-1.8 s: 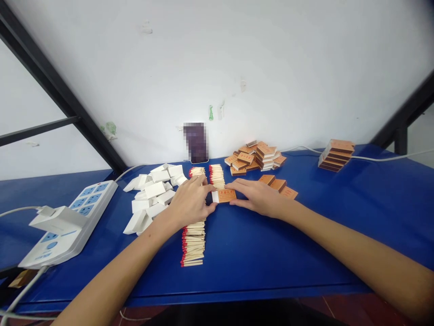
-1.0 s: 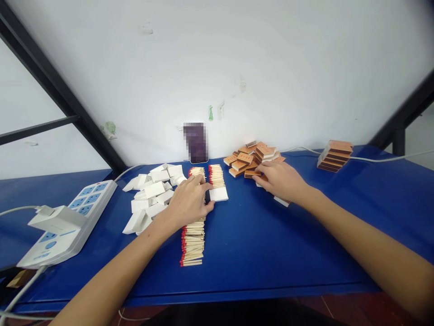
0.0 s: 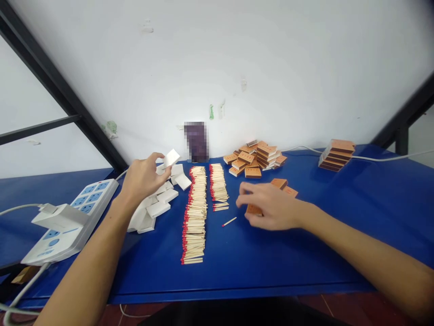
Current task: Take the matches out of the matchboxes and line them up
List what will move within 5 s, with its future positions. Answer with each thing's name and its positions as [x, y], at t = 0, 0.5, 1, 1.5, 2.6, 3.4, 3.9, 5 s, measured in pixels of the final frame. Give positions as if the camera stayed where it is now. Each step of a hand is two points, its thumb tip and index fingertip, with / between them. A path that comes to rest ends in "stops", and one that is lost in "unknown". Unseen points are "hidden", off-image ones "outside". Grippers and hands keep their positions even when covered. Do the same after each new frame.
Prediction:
white matchbox tray: [171, 158] [158, 169] hidden hidden hidden hidden hidden hidden
orange matchbox sleeve: [254, 210] [240, 222] [239, 220] [239, 213] [238, 194] [238, 191] [240, 188] [238, 191]
red-tipped match: [229, 222] [221, 211] [220, 206] hidden hidden hidden hidden hidden
left hand: [171, 167]/[164, 159] [153, 177]/[151, 171] [176, 176]/[176, 172] [181, 185]/[186, 179] [180, 180]/[186, 173] [202, 174]/[207, 176] [202, 174]/[206, 179] [187, 179]/[194, 175]
right hand: [248, 214]/[244, 212] [235, 225]/[220, 215] [233, 221]/[222, 214] [234, 213]/[222, 199] [237, 203]/[227, 190] [234, 199]/[228, 187] stops

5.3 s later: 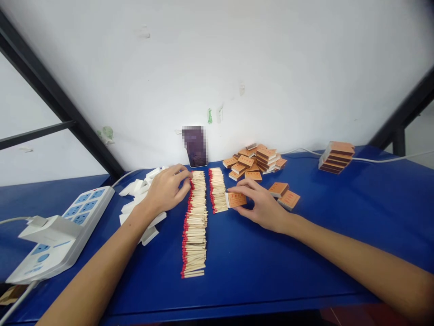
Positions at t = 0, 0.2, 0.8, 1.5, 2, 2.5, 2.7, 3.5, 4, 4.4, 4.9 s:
orange matchbox sleeve: [237, 199] [236, 203] [231, 208] [228, 202] [242, 200] [254, 173] stops
white matchbox tray: [228, 200] [226, 206] [219, 208] [216, 203] [220, 204] [221, 203] [220, 202] [218, 196] [164, 176] [154, 185] hidden
red-tipped match: hidden hidden hidden hidden hidden hidden hidden hidden [218, 219] [224, 227] [224, 227]
left hand: [189, 181]/[194, 181] [201, 185]/[200, 190] [219, 211]/[219, 194] [218, 211]/[217, 195] [216, 212]/[212, 199] [216, 211]/[213, 199] [216, 210]/[212, 198] [213, 203]/[209, 192] [161, 178]/[158, 178] [148, 189]/[146, 188] [143, 177]/[143, 179]
right hand: [237, 205]/[228, 193] [235, 207]/[228, 197] [228, 209]/[226, 208] [229, 211]/[224, 197] [245, 205]/[240, 195] [260, 176]/[259, 176] [254, 182]/[249, 180] [232, 228]/[222, 217] [234, 227]/[223, 222] [239, 209]/[231, 206] [267, 188]/[271, 177]

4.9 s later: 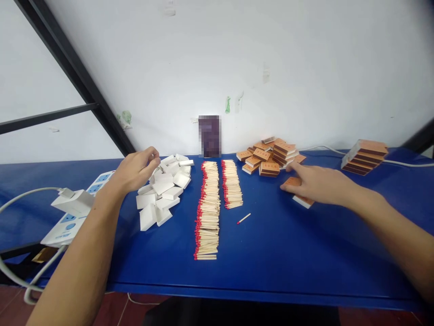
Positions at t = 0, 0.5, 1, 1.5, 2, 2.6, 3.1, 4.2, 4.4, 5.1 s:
orange matchbox sleeve: [292, 184] [266, 219] [259, 223] [258, 224] [260, 224] [249, 200] [247, 199] [251, 195] [250, 195] [244, 200]
white matchbox tray: hidden hidden hidden hidden hidden [244, 208] [235, 203] [236, 191] [235, 189] [229, 199]
red-tipped match: [244, 218] [243, 216] [232, 210] [232, 209] [237, 207] hidden hidden hidden hidden hidden
left hand: [159, 161]/[158, 164] [192, 174]/[200, 175] [195, 177]/[199, 177] [195, 175]/[198, 177] [193, 174]/[197, 175] [220, 196]/[228, 199] [228, 192]/[234, 191] [231, 195]/[232, 192] [233, 198]/[234, 184] [228, 208]/[225, 194]
right hand: [283, 183]/[287, 172] [258, 227]/[249, 215] [248, 232]/[233, 212] [248, 233]/[233, 212] [248, 233]/[232, 210] [245, 216]/[237, 192] [253, 203]/[235, 187] [249, 199]/[240, 188] [251, 195]/[244, 184] [248, 209]/[242, 195]

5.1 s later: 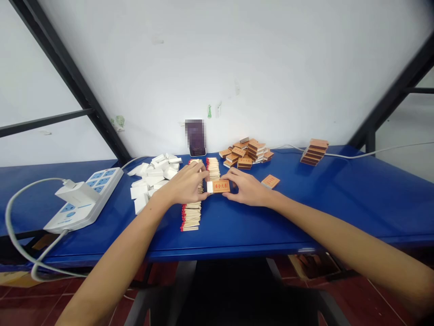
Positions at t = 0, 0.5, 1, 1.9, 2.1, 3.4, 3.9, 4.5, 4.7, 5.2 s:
orange matchbox sleeve: [221, 186] [233, 182] [245, 157] stops
white matchbox tray: [210, 187] [215, 187] [214, 187] [215, 187] [215, 184] [144, 168] hidden hidden hidden hidden
orange matchbox sleeve: [271, 181] [271, 181] [271, 181] [271, 181] [271, 181] [271, 181] [261, 184] [236, 173] [238, 173] [235, 176]
white matchbox tray: hidden hidden hidden hidden hidden [266, 187] [257, 189] [228, 172] [231, 171] [227, 174]
left hand: [209, 193]/[207, 183] [209, 194]/[206, 185] [210, 194]/[206, 186] [210, 194]/[207, 185] [210, 191]/[207, 182] [154, 167]/[150, 164] [170, 162]/[170, 165] [220, 198]/[224, 174] [219, 202]/[226, 173] [217, 195]/[220, 177]
right hand: [225, 193]/[221, 183] [237, 187]/[233, 179] [247, 163]/[248, 153] [222, 203]/[215, 200] [222, 203]/[214, 199] [253, 158]/[267, 162] [265, 194]/[255, 186] [231, 182]/[230, 170] [232, 179]/[232, 169] [229, 184]/[228, 173]

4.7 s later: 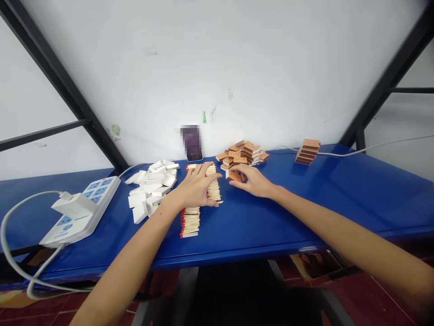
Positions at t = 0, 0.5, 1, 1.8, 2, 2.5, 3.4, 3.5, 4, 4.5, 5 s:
orange matchbox sleeve: [235, 176] [232, 180] [225, 187] [224, 206] [224, 203] [222, 198] [229, 193] [235, 190] [242, 156] stops
white matchbox tray: [228, 175] [224, 178] [216, 191] [213, 208] [212, 205] [211, 198] [213, 197] [213, 196] [214, 197] [214, 195] [214, 193]
left hand: [218, 206]/[223, 177] [215, 198]/[217, 181] [207, 179]/[205, 182] [204, 184]/[205, 186] [208, 196]/[210, 195] [209, 202]/[208, 195] [209, 204]/[205, 194] [209, 203]/[205, 194] [210, 203]/[205, 194] [208, 202]/[206, 192] [210, 200]/[207, 189]
right hand: [230, 183]/[229, 172] [227, 187]/[225, 176] [227, 192]/[219, 181] [222, 203]/[223, 205] [220, 199]/[224, 203] [219, 193]/[226, 199] [233, 200]/[227, 191] [239, 194]/[233, 187] [245, 159]/[242, 156] [224, 216]/[220, 214] [224, 214]/[215, 207]

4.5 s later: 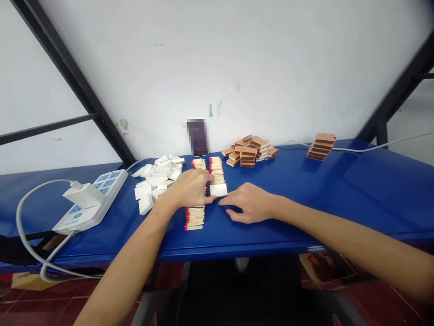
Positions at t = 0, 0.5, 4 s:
stack of orange matchboxes: [321, 147] [321, 147] [299, 166]
left hand: [213, 197]/[211, 187] [214, 194]/[211, 183] outside
right hand: [229, 211]/[224, 209] [229, 209]/[220, 202] [291, 167]/[296, 151]

